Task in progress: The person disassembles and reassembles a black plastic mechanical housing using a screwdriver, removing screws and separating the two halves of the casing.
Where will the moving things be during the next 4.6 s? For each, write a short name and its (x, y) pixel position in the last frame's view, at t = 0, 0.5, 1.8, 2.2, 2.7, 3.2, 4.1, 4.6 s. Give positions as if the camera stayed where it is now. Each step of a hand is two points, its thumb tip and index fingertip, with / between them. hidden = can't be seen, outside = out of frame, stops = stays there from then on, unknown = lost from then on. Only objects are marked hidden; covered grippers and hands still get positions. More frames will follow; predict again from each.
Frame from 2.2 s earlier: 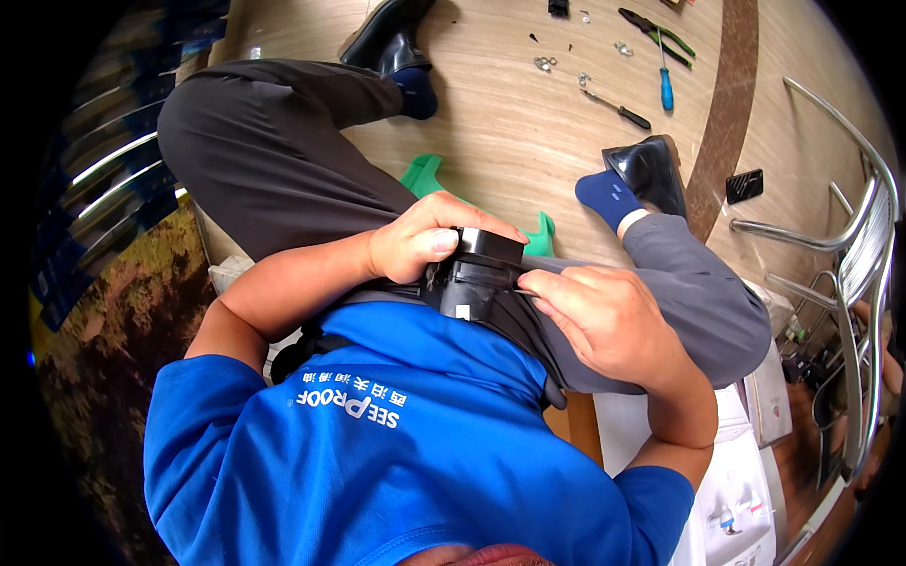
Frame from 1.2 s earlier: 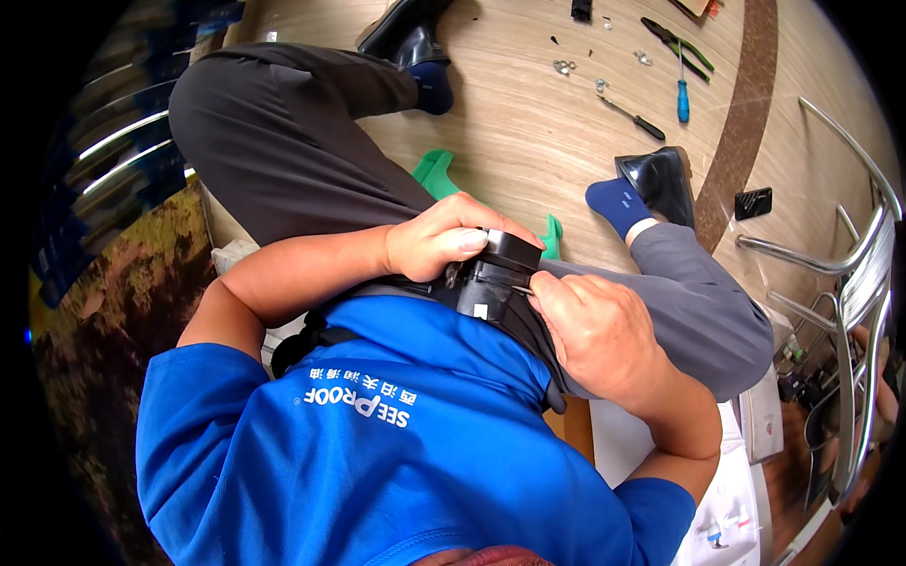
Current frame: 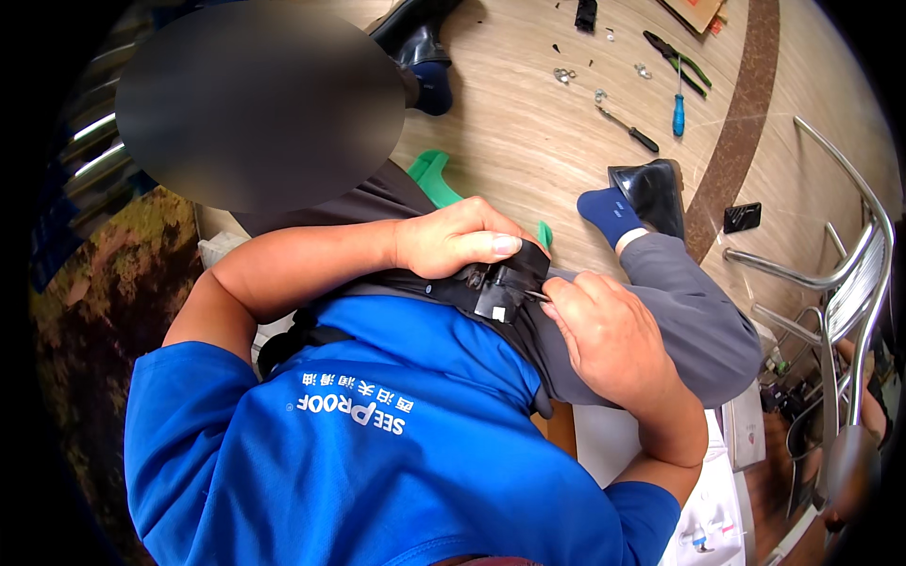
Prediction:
black plastic mechanical housing: (503, 280) (499, 274) (493, 254) (488, 237) (490, 214) (493, 213) (497, 232) (488, 238)
small green-handled screwdriver: (545, 299) (542, 288) (562, 256) (571, 261) (577, 232) (569, 233) (553, 248) (538, 252)
left hand: (518, 247)/(537, 262) (525, 233)/(488, 259) (546, 198)/(547, 243) (512, 153)/(535, 234) (501, 129)/(555, 194) (500, 128)/(555, 192) (495, 154)/(544, 203) (492, 176)/(529, 220)
right hand: (551, 310)/(562, 302) (559, 301)/(561, 291) (567, 272)/(562, 230) (573, 275)/(563, 233) (575, 246)/(571, 205) (572, 243)/(564, 201) (558, 271)/(554, 223) (558, 277)/(540, 230)

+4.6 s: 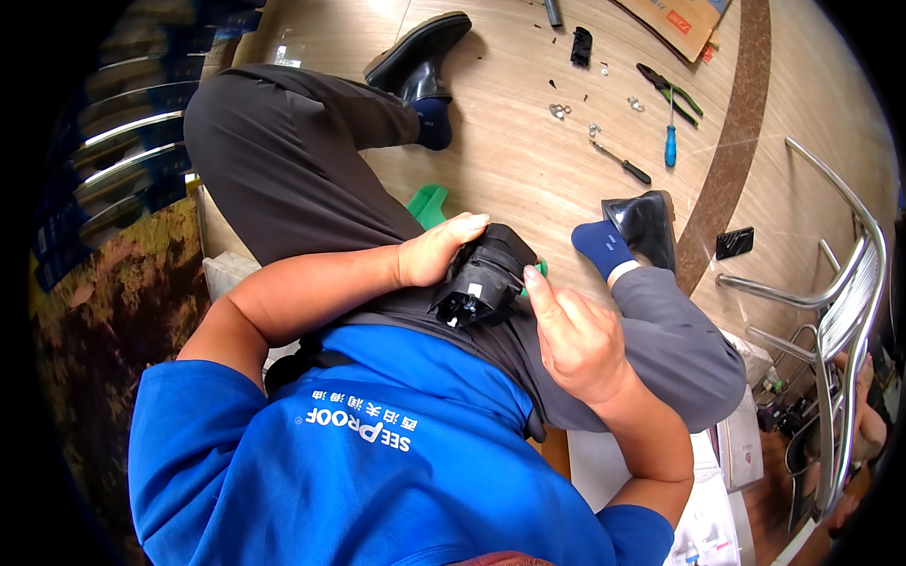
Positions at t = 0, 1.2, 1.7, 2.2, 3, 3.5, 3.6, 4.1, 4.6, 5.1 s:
black plastic mechanical housing: (483, 275) (472, 263) (480, 256) (485, 235) (590, 117) (582, 105) (582, 103) (578, 108) (550, 80) (558, 87)
small green-handled screwdriver: (528, 289) (527, 286) (537, 273) (558, 256) (705, 176) (659, 172) (659, 171) (651, 161) (633, 173) (630, 176)
left hand: (486, 217)/(521, 258) (462, 184)/(516, 242) (477, 175)/(535, 234) (473, 152)/(537, 202) (520, 66)/(597, 72) (505, 68)/(589, 68) (502, 67)/(586, 67) (512, 77)/(589, 78) (484, 53)/(558, 48) (487, 55)/(564, 56)
right hand: (547, 311)/(530, 269) (535, 310)/(530, 270) (540, 294)/(533, 252) (551, 272)/(550, 224) (689, 177)/(686, 155) (615, 181)/(640, 135) (616, 177)/(641, 131) (609, 167)/(632, 127) (634, 191)/(634, 160) (630, 195)/(628, 162)

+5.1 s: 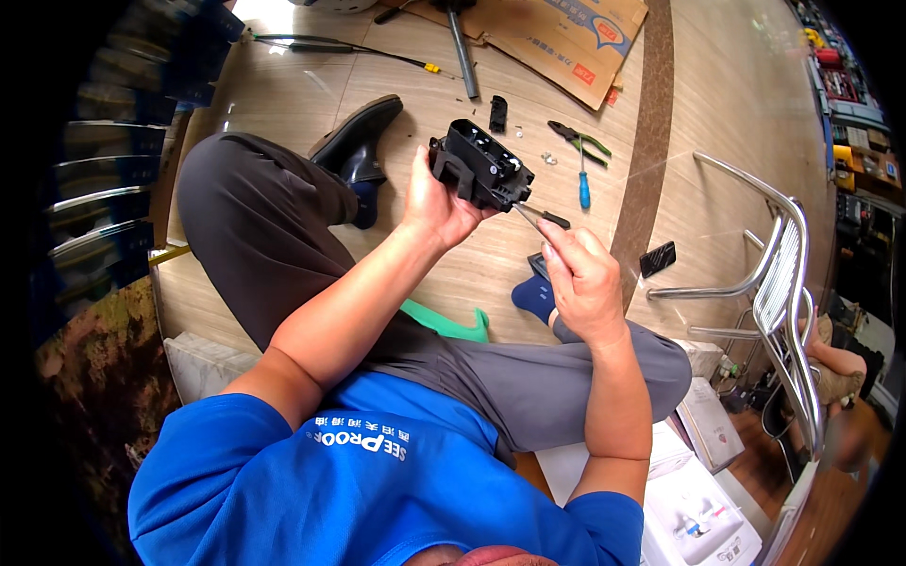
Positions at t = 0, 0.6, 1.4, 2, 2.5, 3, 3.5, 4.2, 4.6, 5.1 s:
small green-handled screwdriver: (545, 235) (520, 238) (541, 231) (530, 224) (523, 216) (524, 210) (530, 209) (519, 205) (522, 205) (514, 203)
left hand: (422, 144)/(485, 137) (440, 116)/(483, 129) (479, 126)/(497, 128) (474, 125)/(493, 127) (485, 128)/(491, 131) (485, 127)/(490, 130) (480, 132)/(480, 134) (465, 130)/(471, 131) (473, 136)/(478, 138) (478, 139)/(474, 140)
right hand: (547, 250)/(543, 225) (526, 254)/(516, 224) (544, 250)/(538, 215) (536, 249)/(529, 215) (535, 251)/(525, 212) (532, 245)/(525, 202) (535, 230)/(530, 189) (519, 228)/(523, 184) (531, 230)/(527, 190) (524, 226)/(518, 194)

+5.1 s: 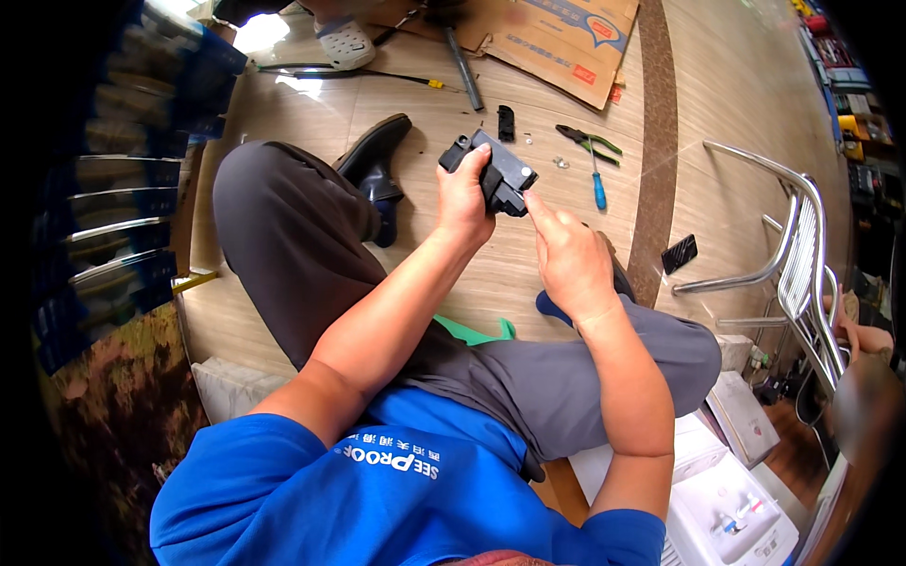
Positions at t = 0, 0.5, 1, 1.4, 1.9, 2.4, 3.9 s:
small green-handled screwdriver: (527, 208) (539, 211) (536, 211) (547, 234) (540, 233) stops
left hand: (486, 149)/(483, 150) (503, 153)/(488, 149) (489, 148)/(507, 152) (484, 149)/(508, 149) (475, 139)/(510, 139) (510, 152)/(486, 135) (499, 151)/(511, 148)
right hand: (539, 230)/(530, 198) (543, 223)/(539, 200) (543, 223)/(538, 197) (535, 225)/(543, 210) (527, 241)/(542, 239) stops

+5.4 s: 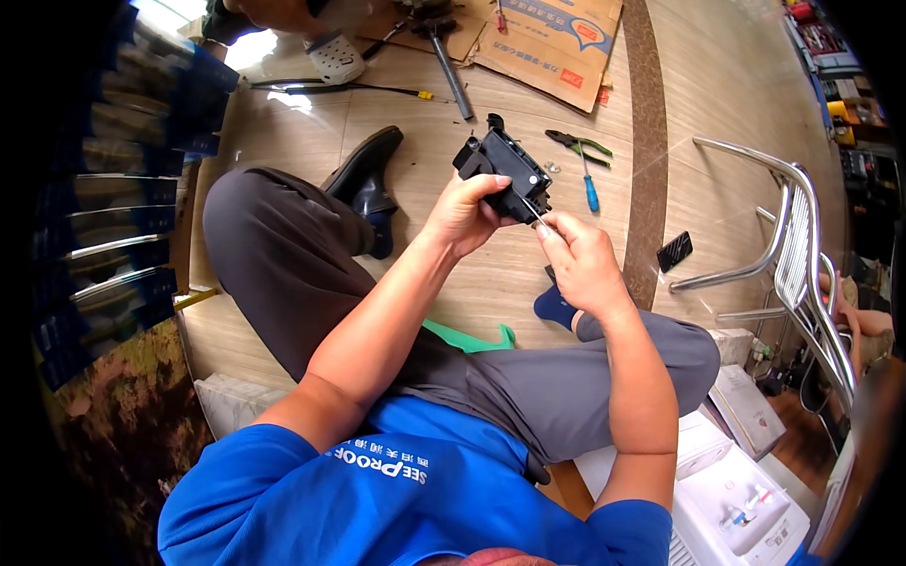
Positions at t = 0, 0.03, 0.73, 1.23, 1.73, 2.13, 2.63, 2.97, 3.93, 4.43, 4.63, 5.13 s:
black plastic mechanical housing: (505, 175) (505, 175) (500, 171) (492, 172) (456, 157) (457, 175) (463, 175) (462, 163) (452, 155) (457, 161) (463, 164) (456, 167)
small green-handled screwdriver: (545, 224) (545, 223) (545, 224) (535, 229) (557, 245) (571, 205) (556, 197) stops
blue-handled screwdriver: (589, 180) (589, 180) (589, 180) (589, 180) (589, 180) (589, 180) (598, 169) (583, 133) (521, 253) (519, 251) (509, 246) (527, 240)
left hand: (502, 176)/(518, 160) (502, 177)/(518, 159) (501, 176)/(505, 153) (501, 171)/(500, 153) (453, 147)/(464, 144) (452, 165)/(460, 164) (459, 170)/(466, 165) (457, 158)/(467, 150) (460, 155)/(440, 136) (460, 150)/(442, 135) (469, 158)/(438, 136) (455, 153)/(457, 149)
right hand: (540, 231)/(541, 229) (540, 230)/(541, 229) (543, 231)/(544, 219) (536, 236)/(537, 222) (555, 251)/(560, 248) (572, 221)/(574, 222) (595, 194)/(604, 194) (601, 171)/(605, 154) (577, 275)/(563, 260) (565, 271)/(551, 262) (549, 270)/(536, 261) (556, 263)/(541, 260)

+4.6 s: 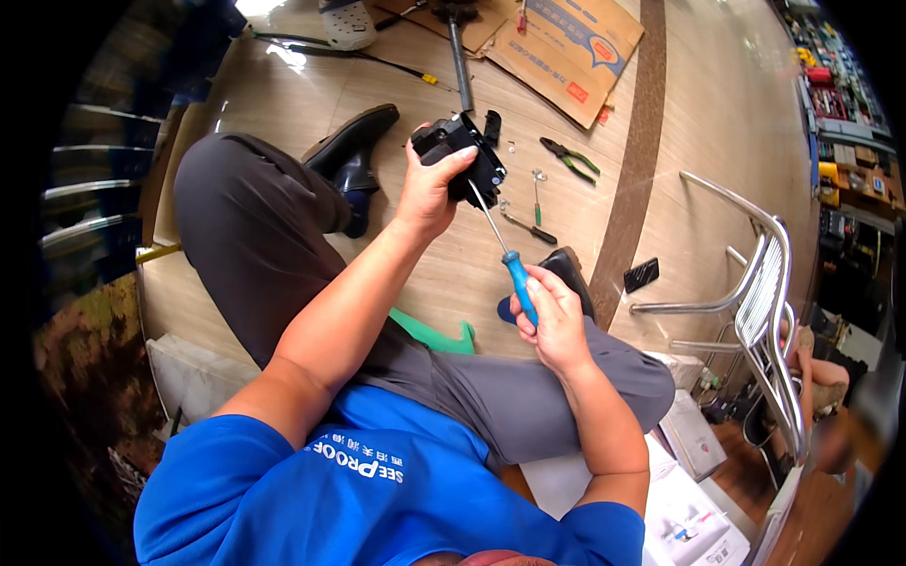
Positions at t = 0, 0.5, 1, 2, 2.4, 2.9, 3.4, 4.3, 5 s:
black plastic mechanical housing: (462, 160) (453, 161) (452, 158) (453, 153) (470, 165) (457, 155) (456, 155) (450, 153) (446, 147)
blue-handled screwdriver: (510, 258) (527, 255) (534, 255) (520, 249) (527, 246) (539, 255) (531, 256) (524, 254) (504, 239)
left hand: (470, 155)/(441, 126) (455, 147)/(458, 143) (450, 142)/(457, 142) (461, 144)/(462, 141) (475, 151)/(468, 143) (463, 142)/(453, 137) (466, 147)/(437, 132) (465, 147)/(434, 129) (456, 132)/(430, 128)
right hand: (530, 280)/(516, 269) (537, 275)/(521, 269) (531, 280)/(524, 272) (508, 270)/(511, 261) (525, 265)/(521, 254) (549, 278)/(540, 257) (538, 275)/(530, 256) (521, 265)/(518, 236) (498, 251)/(498, 221)

